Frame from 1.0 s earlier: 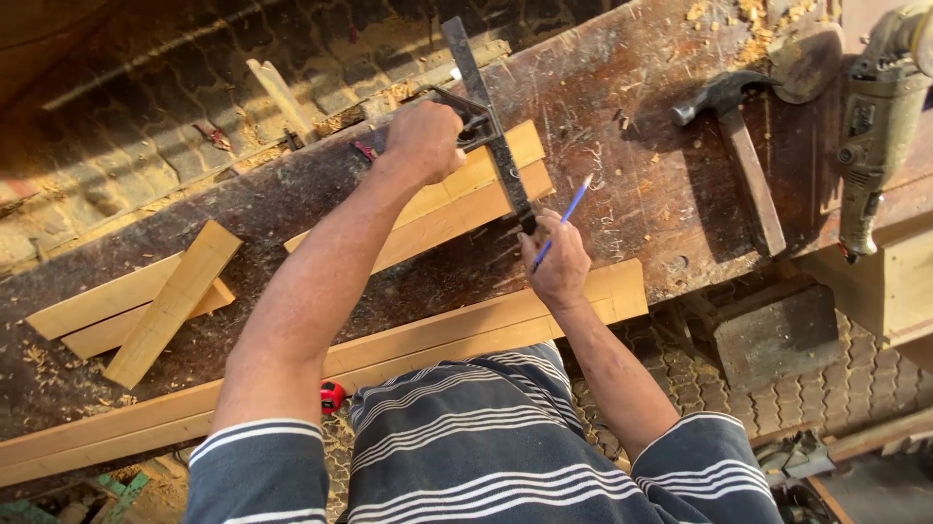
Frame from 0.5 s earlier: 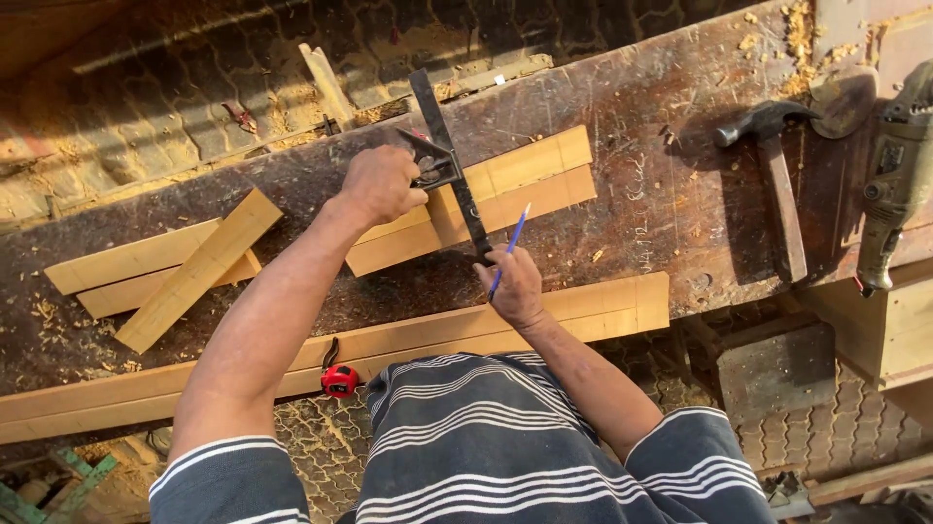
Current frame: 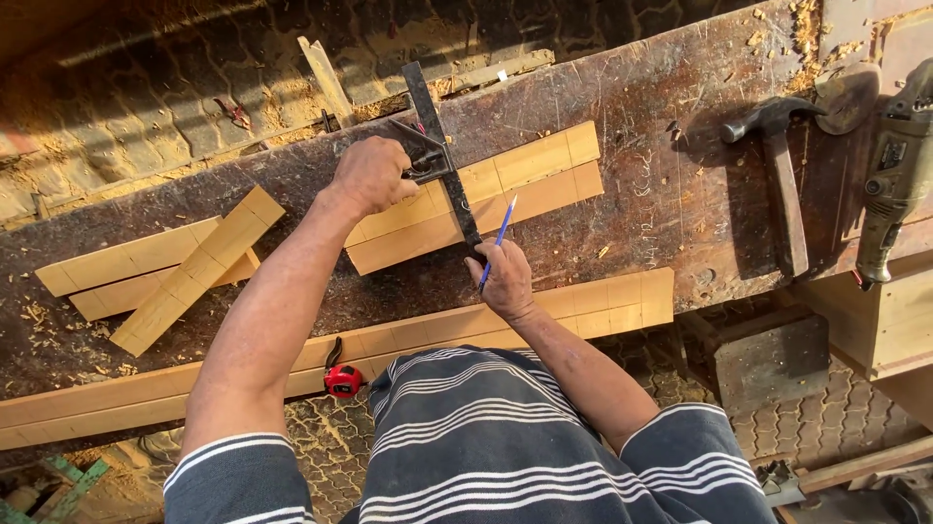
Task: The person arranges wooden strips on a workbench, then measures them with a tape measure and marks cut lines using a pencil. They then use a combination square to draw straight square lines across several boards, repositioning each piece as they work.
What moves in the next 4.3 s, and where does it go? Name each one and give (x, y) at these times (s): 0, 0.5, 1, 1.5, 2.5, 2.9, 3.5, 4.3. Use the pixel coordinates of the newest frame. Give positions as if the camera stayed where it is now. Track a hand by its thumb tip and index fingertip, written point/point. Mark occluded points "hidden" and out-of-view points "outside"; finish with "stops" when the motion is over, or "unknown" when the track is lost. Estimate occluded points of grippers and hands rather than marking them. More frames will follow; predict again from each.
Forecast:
black metal combination square: (440, 159) (439, 159) (438, 160) (439, 160) (411, 171) (409, 172) (409, 171) (339, 197)
blue pencil: (499, 242) (511, 245) (492, 252) (508, 277) (469, 255) (467, 258) (469, 268) (396, 275)
left hand: (417, 195)/(400, 180) (413, 197)/(394, 183) (413, 196)/(395, 179) (413, 194)/(395, 179) (384, 204)/(370, 194) (380, 202)/(368, 194) (379, 202)/(368, 190) (315, 226)/(302, 221)
right hand: (470, 261)/(479, 247) (484, 266)/(494, 241) (487, 254)/(482, 238) (501, 272)/(496, 264) (463, 257)/(458, 245) (460, 259)/(455, 249) (462, 266)/(455, 257) (390, 282)/(379, 270)

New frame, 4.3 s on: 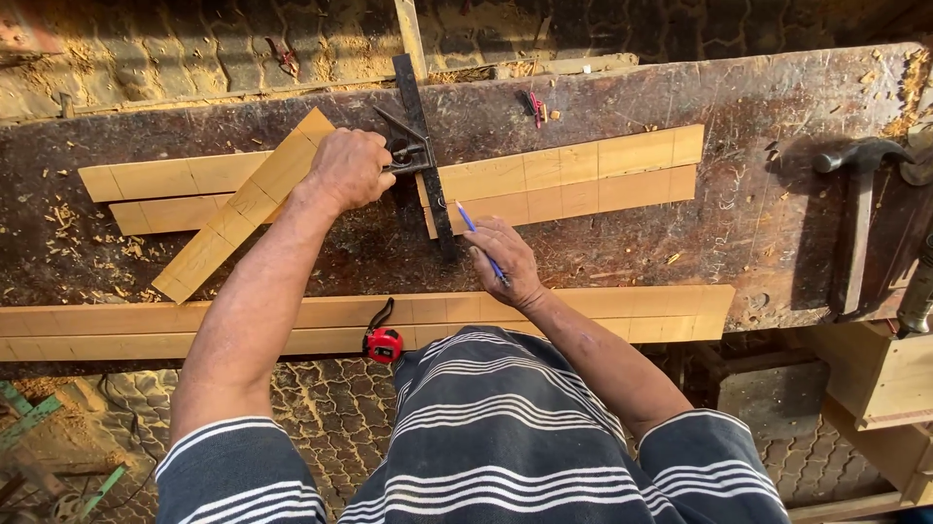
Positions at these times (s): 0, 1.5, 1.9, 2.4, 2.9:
black metal combination square: (423, 156) (422, 153) (424, 155) (406, 153) (396, 304)
blue pencil: (483, 243) (472, 227) (467, 219) (520, 306) (480, 299)
left hand: (392, 182)/(379, 174) (392, 182)/(382, 168) (393, 179)/(382, 168) (366, 175)/(359, 174) (385, 347)/(378, 358)
right hand: (474, 249)/(467, 235) (465, 236)/(459, 214) (465, 227)/(455, 213) (511, 315)/(507, 301) (459, 342)/(462, 305)

